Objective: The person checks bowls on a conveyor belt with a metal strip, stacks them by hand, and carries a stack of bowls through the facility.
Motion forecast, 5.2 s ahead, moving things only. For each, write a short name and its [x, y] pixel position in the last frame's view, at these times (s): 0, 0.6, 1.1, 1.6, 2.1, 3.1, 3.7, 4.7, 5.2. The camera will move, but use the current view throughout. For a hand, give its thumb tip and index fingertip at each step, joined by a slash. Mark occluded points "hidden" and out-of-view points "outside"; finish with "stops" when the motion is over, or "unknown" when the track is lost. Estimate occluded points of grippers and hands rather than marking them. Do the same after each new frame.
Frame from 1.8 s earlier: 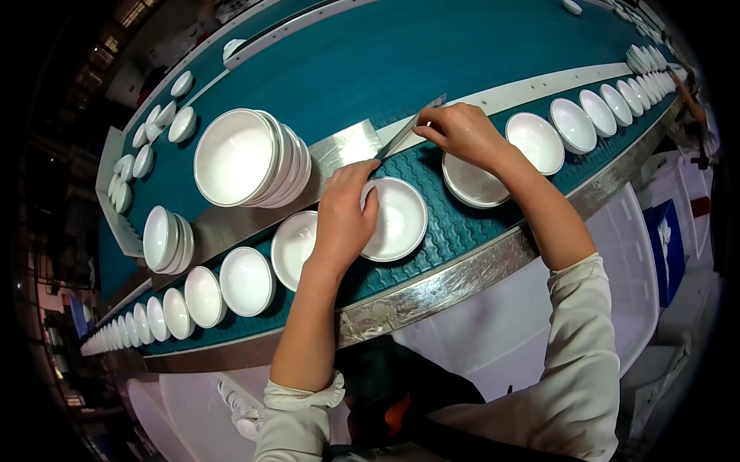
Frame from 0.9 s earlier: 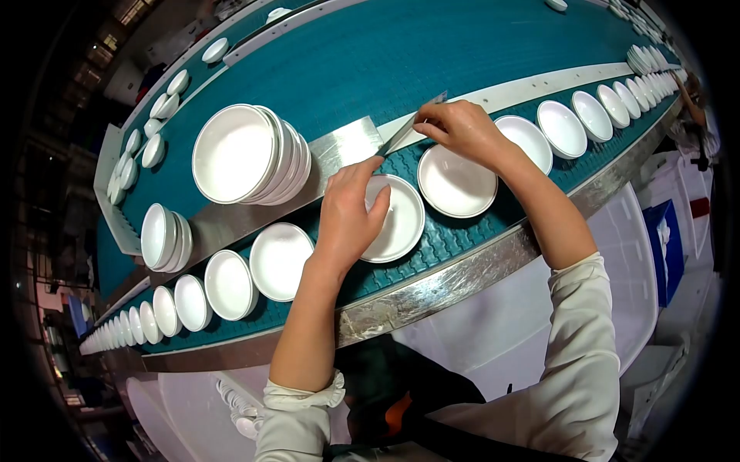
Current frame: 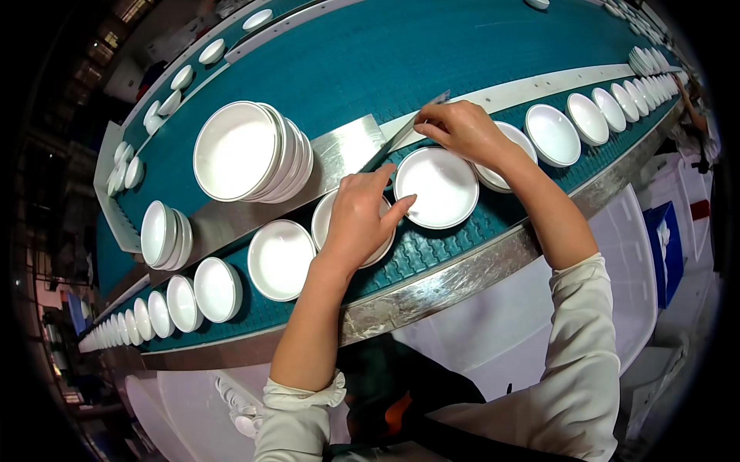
left hand: [404, 199]/[391, 167] [396, 192]/[384, 161] [381, 190]/[382, 160] [378, 200]/[378, 170] [404, 198]/[389, 168] [380, 202]/[374, 173] [385, 197]/[380, 170] [391, 191]/[385, 162] [375, 198]/[379, 169]

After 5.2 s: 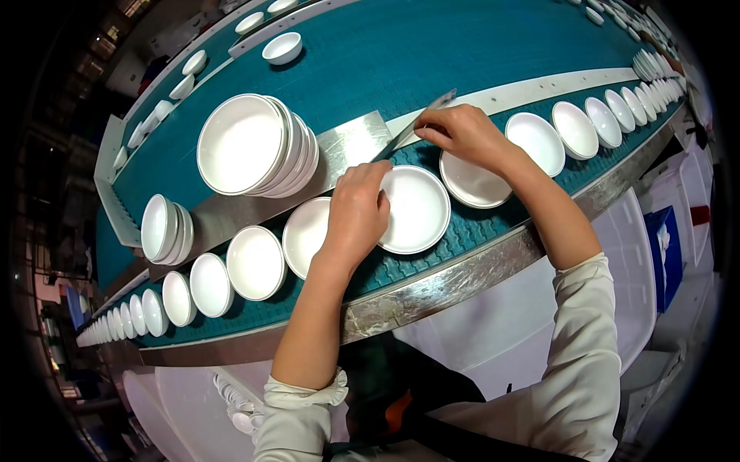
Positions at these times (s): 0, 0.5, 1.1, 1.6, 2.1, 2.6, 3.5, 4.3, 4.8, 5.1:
left hand: [384, 194]/[388, 166] [410, 195]/[394, 164] [411, 196]/[392, 163] [409, 192]/[390, 159] [404, 187]/[377, 145] [403, 186]/[379, 158] [405, 188]/[383, 158] [398, 186]/[375, 162] [407, 193]/[387, 166] [409, 194]/[389, 165]

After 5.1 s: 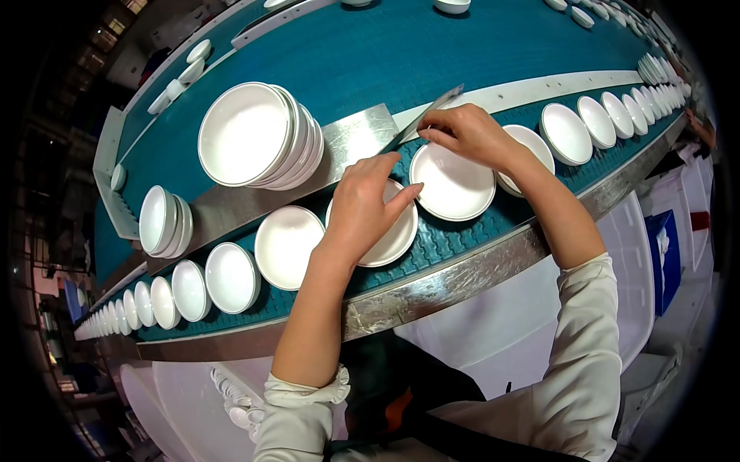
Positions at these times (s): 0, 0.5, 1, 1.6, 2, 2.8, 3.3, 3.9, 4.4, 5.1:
left hand: [418, 188]/[398, 158] [408, 180]/[383, 150] [407, 182]/[385, 157] [397, 171]/[376, 148] [408, 183]/[389, 161] [391, 191]/[381, 168] [410, 193]/[398, 167] [406, 188]/[395, 162] [405, 185]/[389, 158] [411, 191]/[401, 159]

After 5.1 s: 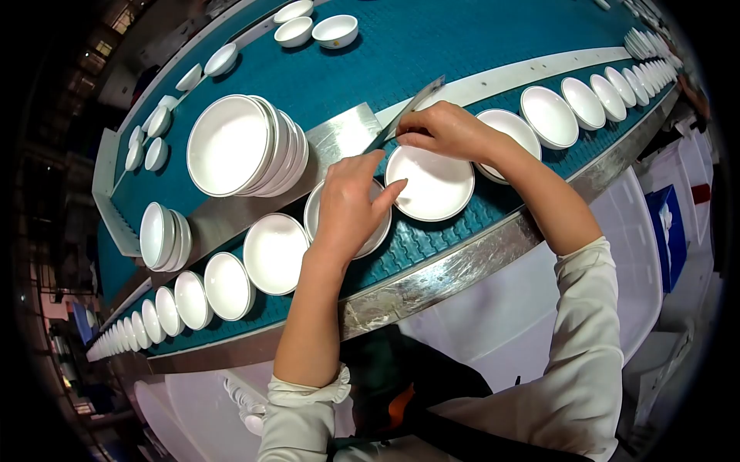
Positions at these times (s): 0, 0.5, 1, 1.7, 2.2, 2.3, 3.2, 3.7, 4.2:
left hand: [395, 186]/[382, 156] [386, 179]/[374, 148] [375, 181]/[373, 159] [388, 177]/[383, 162] [375, 188]/[375, 161] [373, 184]/[371, 152] [401, 178]/[389, 153] [387, 185]/[383, 154] [389, 198]/[383, 167]
right hand: [404, 141]/[403, 135] [406, 141]/[403, 133] [412, 133]/[411, 129] [414, 134]/[412, 132] [407, 144]/[406, 135] [412, 135]/[414, 128] [419, 141]/[430, 138] [437, 144]/[441, 131] [420, 156]/[418, 145]

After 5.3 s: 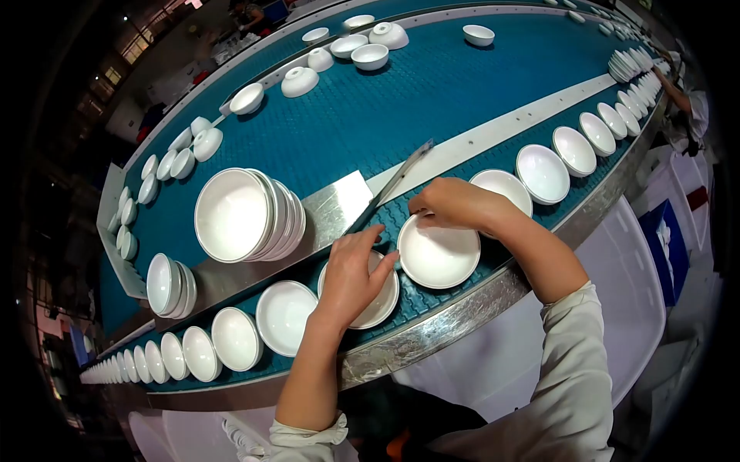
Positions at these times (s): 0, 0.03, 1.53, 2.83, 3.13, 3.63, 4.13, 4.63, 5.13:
left hand: [393, 256]/[380, 227] [399, 256]/[386, 228] [519, 180]/[511, 159] [567, 148]/[551, 129] [562, 136]/[556, 122] [575, 137]/[564, 122] [596, 128]/[585, 119] [592, 114]/[588, 105] [637, 208]/[632, 203]
right hand: [425, 227]/[420, 215] [426, 225]/[420, 214] [539, 148]/[531, 142] [567, 122]/[563, 117] [581, 123]/[573, 112] [582, 114]/[580, 109] [594, 116]/[590, 113] [596, 93]/[591, 89] [632, 101]/[623, 89]

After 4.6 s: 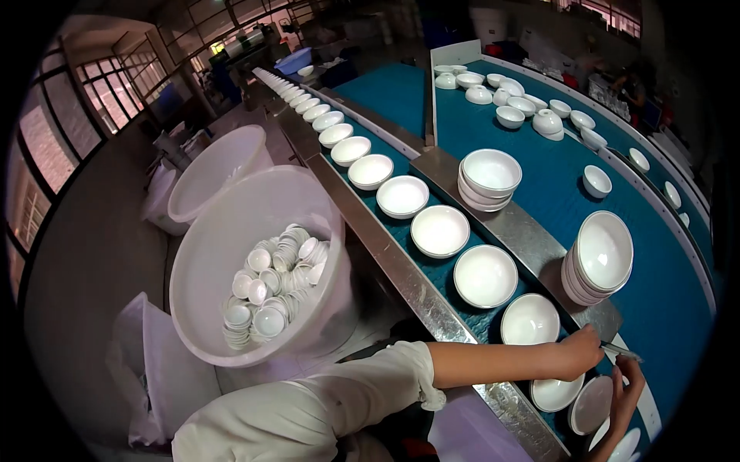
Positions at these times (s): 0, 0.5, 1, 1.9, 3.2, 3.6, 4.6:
tall stack of white bowls: [598, 258] [598, 258] [598, 258] [622, 327] outside [195, 445] [126, 306]
left hand: [578, 366]/[591, 356] [411, 431]/[421, 423] [381, 386]/[388, 375] [624, 295]/[625, 307] outside [186, 439]/[194, 436] [123, 301]/[128, 299]
right hand: [616, 370]/[621, 360] [598, 397]/[615, 367] [563, 256]/[587, 240] [624, 340]/[635, 323] outside [192, 449]/[193, 429] [125, 303]/[131, 294]

